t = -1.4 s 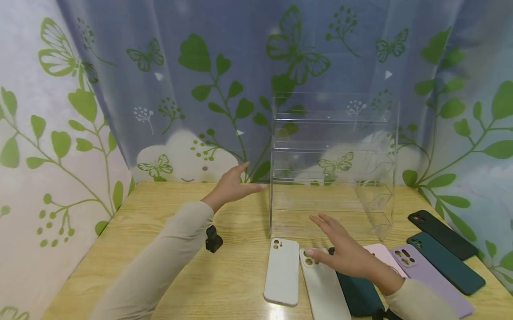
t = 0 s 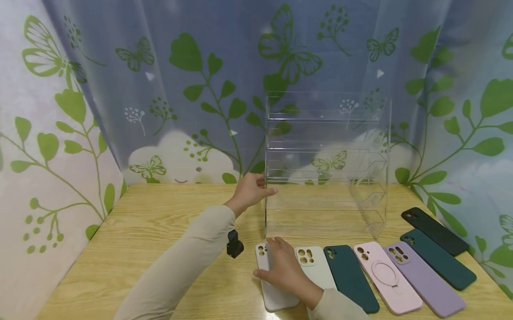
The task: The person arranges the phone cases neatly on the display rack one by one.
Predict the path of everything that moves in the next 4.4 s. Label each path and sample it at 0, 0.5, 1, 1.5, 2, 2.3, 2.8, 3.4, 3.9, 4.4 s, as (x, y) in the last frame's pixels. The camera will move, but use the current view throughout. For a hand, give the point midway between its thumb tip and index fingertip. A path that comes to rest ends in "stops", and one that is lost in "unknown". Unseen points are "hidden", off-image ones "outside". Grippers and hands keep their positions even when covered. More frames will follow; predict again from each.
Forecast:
white two-lens phone case: (276, 276) (275, 279) (276, 279) (278, 274) (297, 246) (306, 220) (321, 168) (324, 127) (324, 90) (319, 83)
right hand: (261, 250) (260, 253) (262, 256) (267, 249) (286, 222) (300, 198) (317, 155) (319, 119) (320, 87) (317, 79)

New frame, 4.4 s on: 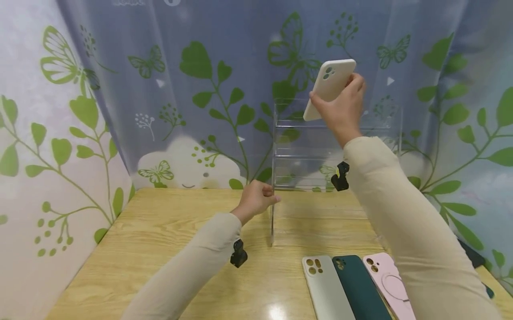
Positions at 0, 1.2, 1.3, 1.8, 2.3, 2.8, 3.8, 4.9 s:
white two-lens phone case: (329, 90) (320, 93) (320, 93) (316, 93) stops
right hand: (326, 86) (319, 89) (318, 89) (313, 96) (309, 107) (311, 106) (317, 157) (314, 259)

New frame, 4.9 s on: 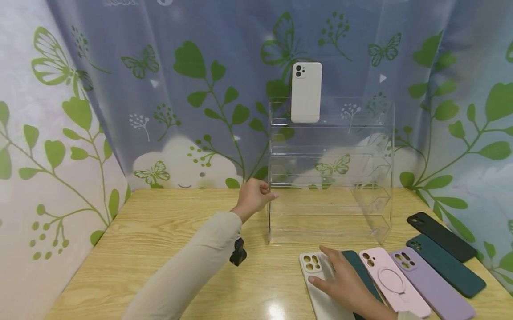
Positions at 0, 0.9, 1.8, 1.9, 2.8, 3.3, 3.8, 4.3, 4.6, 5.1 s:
cream four-hole phone case: (324, 288) (318, 287) (318, 268) (318, 259) (339, 178) (358, 141) (366, 97) (368, 79) (366, 79) (363, 85)
right hand: (311, 256) (298, 265) (303, 242) (306, 236) (332, 166) (352, 129) (361, 90) (364, 72) (364, 71) (359, 77)

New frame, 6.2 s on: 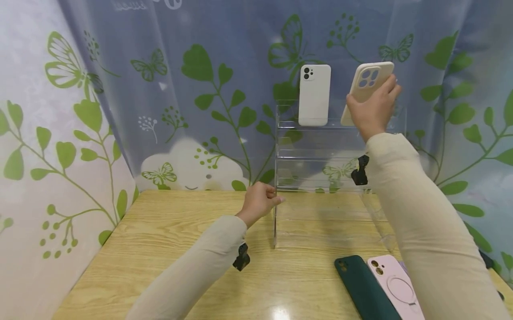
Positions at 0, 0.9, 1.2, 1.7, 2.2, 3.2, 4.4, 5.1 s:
dark teal phone case: (366, 289) (366, 289) (366, 289) (366, 289) (366, 289) (366, 289) (365, 291) (356, 292)
right hand: (366, 86) (346, 107) (347, 108) (351, 108) (351, 120) (355, 219) (336, 268) (331, 268)

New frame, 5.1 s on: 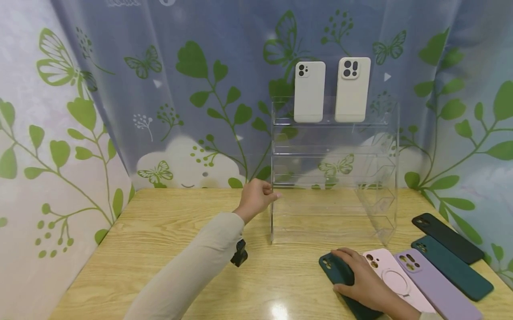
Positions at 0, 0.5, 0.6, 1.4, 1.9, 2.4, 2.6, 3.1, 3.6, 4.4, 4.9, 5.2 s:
dark teal phone case: (351, 285) (350, 283) (348, 282) (342, 230) (330, 188) (321, 154) (321, 137) (319, 112) (313, 123) stops
right hand: (327, 263) (327, 263) (328, 262) (330, 210) (325, 172) (319, 138) (320, 123) (320, 99) (312, 111) (307, 120) (309, 122) (314, 127)

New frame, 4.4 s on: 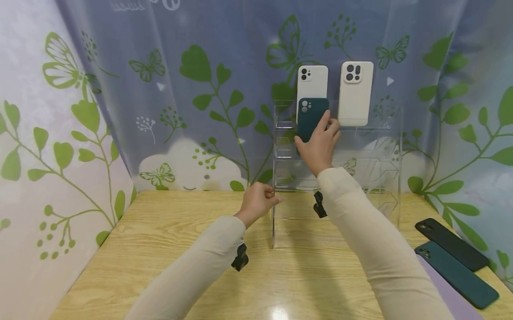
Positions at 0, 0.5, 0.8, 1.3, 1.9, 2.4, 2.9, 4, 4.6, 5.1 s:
pink phone case with ring: (396, 292) (396, 292) (396, 292) (396, 292) (396, 292) (400, 293) (393, 294) (391, 290) (380, 245) (379, 198)
right hand: (309, 124) (312, 125) (317, 130) (341, 154) (370, 220) (372, 252) (364, 264) (362, 262) (360, 215) (367, 171)

